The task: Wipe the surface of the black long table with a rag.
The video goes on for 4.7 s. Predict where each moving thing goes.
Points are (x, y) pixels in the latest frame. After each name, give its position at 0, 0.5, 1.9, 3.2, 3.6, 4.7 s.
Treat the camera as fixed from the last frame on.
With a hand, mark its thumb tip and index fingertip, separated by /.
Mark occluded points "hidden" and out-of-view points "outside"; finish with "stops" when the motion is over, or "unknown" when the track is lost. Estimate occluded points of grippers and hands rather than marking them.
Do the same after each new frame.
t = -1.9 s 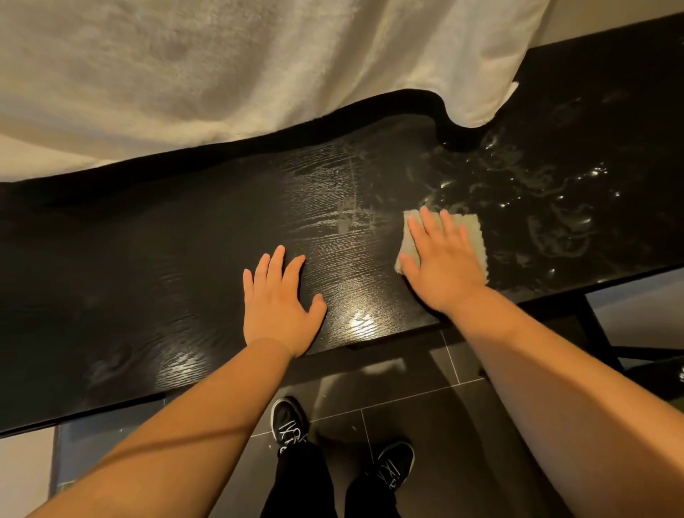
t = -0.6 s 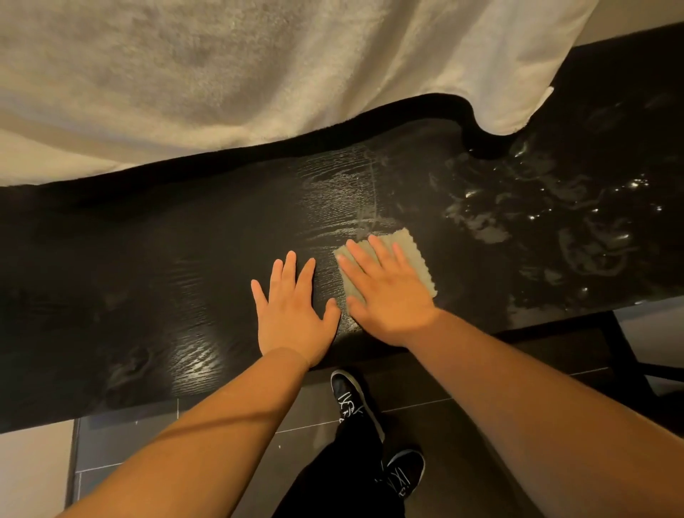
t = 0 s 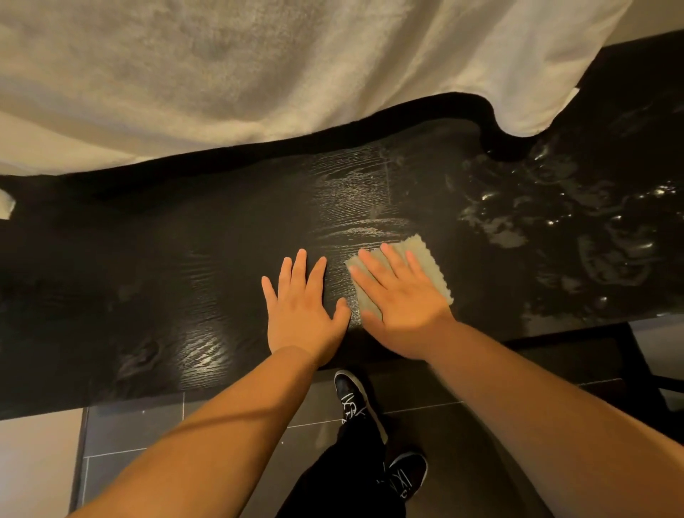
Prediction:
small grey-green rag: (399, 279) (402, 271) (407, 218) (398, 202) (406, 175) (416, 160)
left hand: (342, 297)/(320, 258) (341, 297)/(321, 257) (338, 287)/(323, 253) (337, 232)/(325, 193) (335, 229)/(316, 192) (333, 228)/(316, 193)
right hand: (364, 310)/(355, 268) (367, 299)/(361, 255) (373, 239)/(368, 198) (364, 227)/(359, 191) (371, 194)/(370, 156) (380, 176)/(382, 138)

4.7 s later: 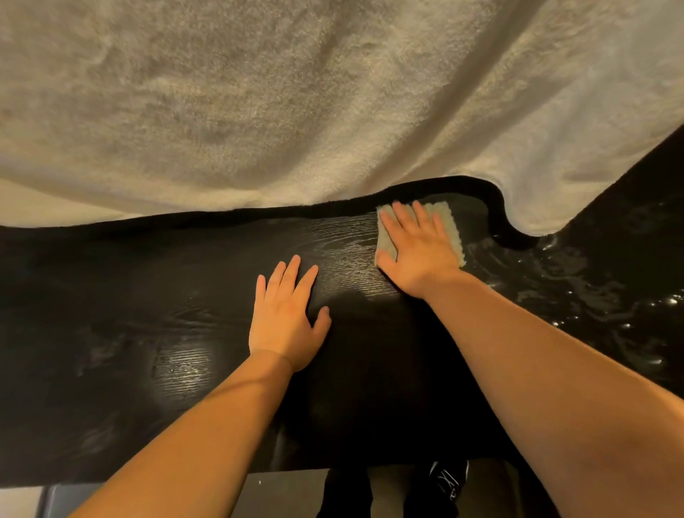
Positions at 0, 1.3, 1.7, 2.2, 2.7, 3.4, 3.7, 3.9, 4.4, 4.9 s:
small grey-green rag: (419, 237) (447, 228) (474, 220) (500, 236) (506, 248) (458, 292) (508, 269) (471, 302) (489, 316) (507, 329)
left hand: (326, 305)/(312, 263) (394, 257)/(384, 219) (393, 257)/(385, 219) (395, 256)/(383, 221) (396, 257)/(385, 220) (398, 259)/(391, 221) (398, 259)/(393, 221) (397, 258)/(392, 222) (398, 260)/(392, 224) (399, 263)/(399, 233)
right hand: (380, 251)/(385, 209) (408, 234)/(420, 199) (440, 222)/(457, 194) (460, 230)/(483, 196) (465, 246)/(486, 213) (413, 302)/(428, 259) (464, 268)/(486, 231) (425, 317)/(442, 274) (442, 318)/(465, 280) (457, 327)/(480, 289)

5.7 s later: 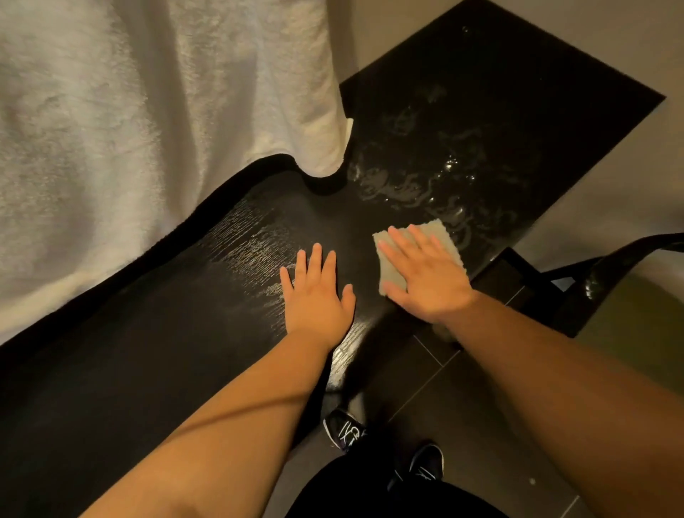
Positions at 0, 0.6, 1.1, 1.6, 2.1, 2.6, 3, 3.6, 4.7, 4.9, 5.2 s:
small grey-green rag: (419, 257) (443, 258) (442, 261) (446, 267) (445, 276) (451, 265) (471, 242) (461, 243) (451, 239) (481, 202) (440, 241)
left hand: (346, 284)/(329, 252) (348, 282)/(330, 249) (348, 282)/(330, 249) (349, 281)/(331, 248) (350, 282)/(332, 249) (400, 257)/(385, 228) (399, 258)/(383, 229) (402, 256)/(384, 226) (397, 250)/(366, 222) stops
right hand: (387, 284)/(385, 242) (412, 283)/(404, 240) (413, 287)/(406, 248) (420, 296)/(409, 255) (419, 306)/(407, 264) (427, 294)/(416, 256) (435, 257)/(440, 224) (432, 266)/(425, 232) (430, 272)/(415, 233) (450, 221)/(446, 184) (417, 274)/(400, 238)

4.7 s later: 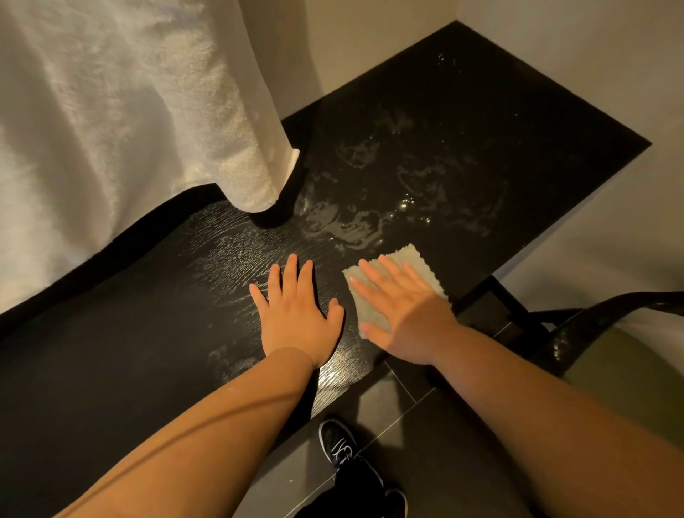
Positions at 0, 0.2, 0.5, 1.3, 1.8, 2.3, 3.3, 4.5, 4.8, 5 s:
small grey-green rag: (393, 288) (432, 249) (380, 291) (410, 234) (387, 226) (367, 228) (344, 229) (327, 188) (333, 230) (332, 209)
left hand: (333, 297)/(305, 261) (332, 297)/(306, 261) (333, 295)/(306, 261) (331, 298)/(307, 264) (323, 294)/(301, 261) (320, 287)/(291, 258) (311, 286)/(277, 263) stops
right hand: (366, 325)/(355, 279) (394, 268)/(397, 225) (350, 327)/(338, 283) (374, 251)/(378, 211) (362, 241)/(353, 219) (348, 257)/(327, 226) (329, 258)/(303, 231) (303, 211)/(292, 185) (316, 260)/(295, 232) (316, 238)/(294, 212)

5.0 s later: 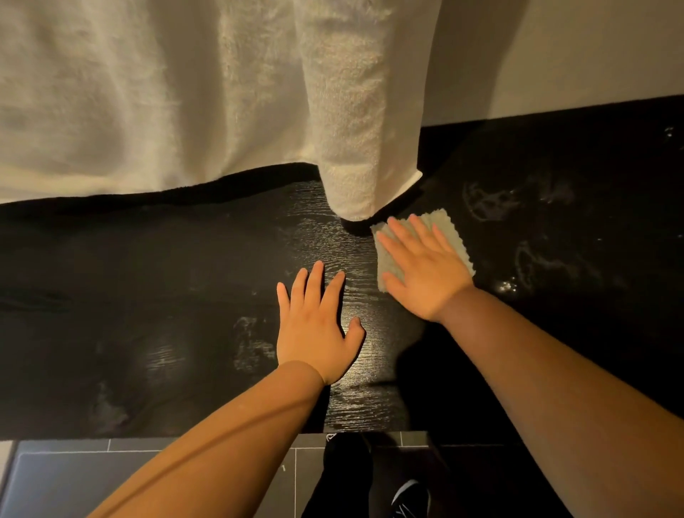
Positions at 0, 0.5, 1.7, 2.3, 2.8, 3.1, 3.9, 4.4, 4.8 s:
small grey-green rag: (421, 250) (415, 275) (465, 178) (471, 173) (482, 159) (457, 191) (473, 151) (499, 151) (496, 153)
left hand: (357, 316)/(339, 273) (357, 316)/(340, 272) (409, 227)/(402, 185) stops
right hand: (387, 271)/(383, 230) (384, 303)/(374, 258) (429, 191)/(430, 162) (435, 180)/(439, 154) (444, 168)/(452, 135) (421, 204)/(430, 171) (434, 161)/(448, 127) (460, 155)/(479, 123) (456, 162)/(471, 127)

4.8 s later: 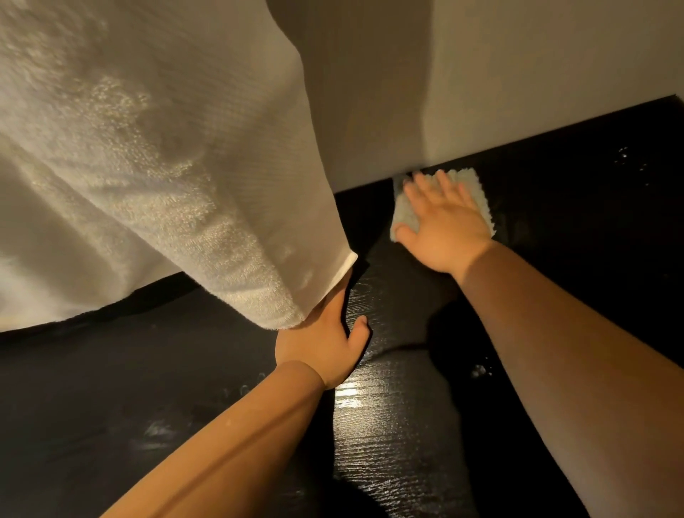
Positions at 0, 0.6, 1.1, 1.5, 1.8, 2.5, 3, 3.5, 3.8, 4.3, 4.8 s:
small grey-green rag: (441, 205) (451, 205) (455, 257) (434, 308) (459, 280) (471, 389) (539, 397) (574, 411) (551, 435) (539, 484) (585, 499)
left hand: (362, 311)/(344, 260) (363, 311)/(344, 261) (363, 311)/(345, 263) (364, 314)/(345, 264) (364, 312)/(346, 263) (360, 314)/(351, 273) (430, 407)/(413, 347) stops
right hand: (399, 222)/(409, 179) (410, 224)/(420, 180) (412, 280)/(417, 227) (391, 336)/(392, 277) (411, 300)/(422, 248) (423, 416)/(426, 351) (483, 415)/(494, 348) (509, 419)/(530, 354) (502, 472)/(500, 389) outside/(488, 437) outside/(530, 444)

